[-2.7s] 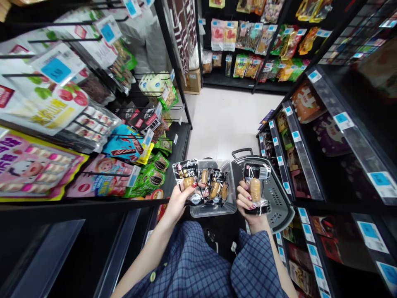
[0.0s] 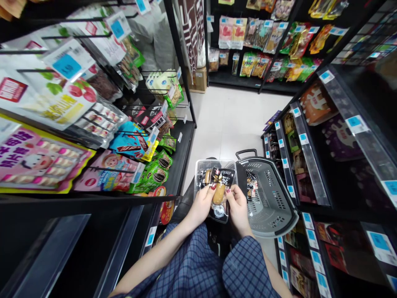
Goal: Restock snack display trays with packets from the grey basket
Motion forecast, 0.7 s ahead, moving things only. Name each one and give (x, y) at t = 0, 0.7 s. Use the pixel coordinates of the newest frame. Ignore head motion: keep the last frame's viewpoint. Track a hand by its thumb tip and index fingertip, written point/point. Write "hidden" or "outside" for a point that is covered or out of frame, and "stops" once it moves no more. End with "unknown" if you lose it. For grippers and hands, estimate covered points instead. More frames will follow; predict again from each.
clear plastic tray: (214, 184) (216, 195)
black snack packet with brown filling: (219, 194) (284, 214)
left hand: (216, 185)/(219, 195) (203, 183)/(207, 162)
right hand: (227, 189)/(229, 195) (288, 219)/(288, 220)

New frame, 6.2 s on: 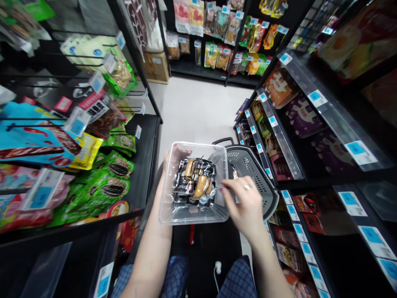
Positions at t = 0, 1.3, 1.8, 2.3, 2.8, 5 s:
black snack packet with brown filling: (200, 186) (257, 195) (253, 202) (256, 203) (253, 198) (264, 189)
right hand: (223, 189)/(219, 184) (263, 183)/(256, 177) (262, 190)/(245, 190) (262, 190)/(244, 191) (262, 185)/(247, 179) (261, 187)/(262, 182)

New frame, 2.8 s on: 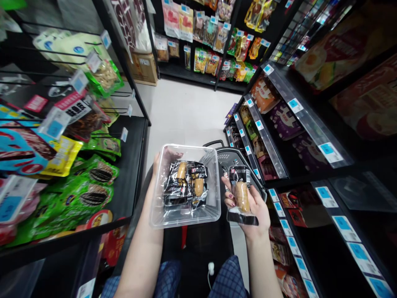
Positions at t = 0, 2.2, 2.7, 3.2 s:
black snack packet with brown filling: (242, 196) (253, 188) hidden hidden
right hand: (250, 183)/(236, 179) (249, 186)/(250, 181) unknown

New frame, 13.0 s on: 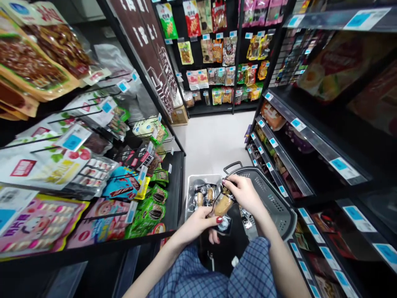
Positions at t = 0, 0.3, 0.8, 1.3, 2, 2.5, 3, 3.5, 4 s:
black snack packet with brown filling: (222, 204) (222, 199) (224, 199) (225, 197) (233, 193) (260, 219) hidden hidden hidden
black snack packet with brown filling: (199, 199) (199, 199) (199, 199) (199, 199) (199, 199) (200, 194) (204, 195) (225, 199) (225, 198)
left hand: (223, 219)/(222, 223) (217, 208)/(215, 209) (215, 226)/(221, 231) (211, 214)/(216, 217) (228, 212)/(227, 212) (201, 199)/(200, 195) (208, 193)/(209, 198) (220, 204)/(222, 206) (222, 214)/(219, 217)
right hand: (223, 180)/(225, 189) (231, 184)/(227, 186) (236, 179)/(228, 181) (237, 184)/(237, 187) (241, 184)/(242, 179) (267, 214)/(268, 219) (252, 198)/(252, 202) (229, 185)/(234, 185) (233, 184)/(239, 186)

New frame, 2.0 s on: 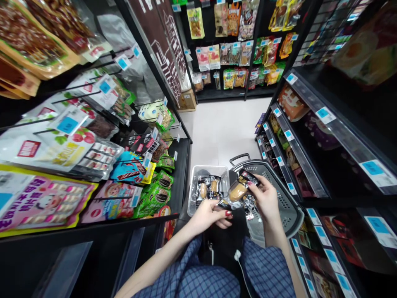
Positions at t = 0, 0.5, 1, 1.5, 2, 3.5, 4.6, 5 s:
black snack packet with brown filling: (238, 191) (264, 215) hidden hidden hidden hidden hidden hidden
black snack packet with brown filling: (202, 190) (203, 186) (206, 189) (229, 199) (229, 199) (226, 203) (267, 215) hidden
left hand: (231, 212)/(230, 211) (204, 191)/(203, 187) (211, 187)/(211, 192) (223, 203)/(224, 205) (224, 215)/(220, 217) (231, 226)/(230, 209) (216, 198)/(213, 182) (217, 195)/(219, 195)
right hand: (248, 182)/(250, 176) (272, 211)/(272, 217) (257, 194)/(258, 198) (235, 184)/(240, 184) (239, 183)/(245, 185) (235, 186)/(231, 186) (272, 208)/(271, 210) (255, 198)/(253, 200)

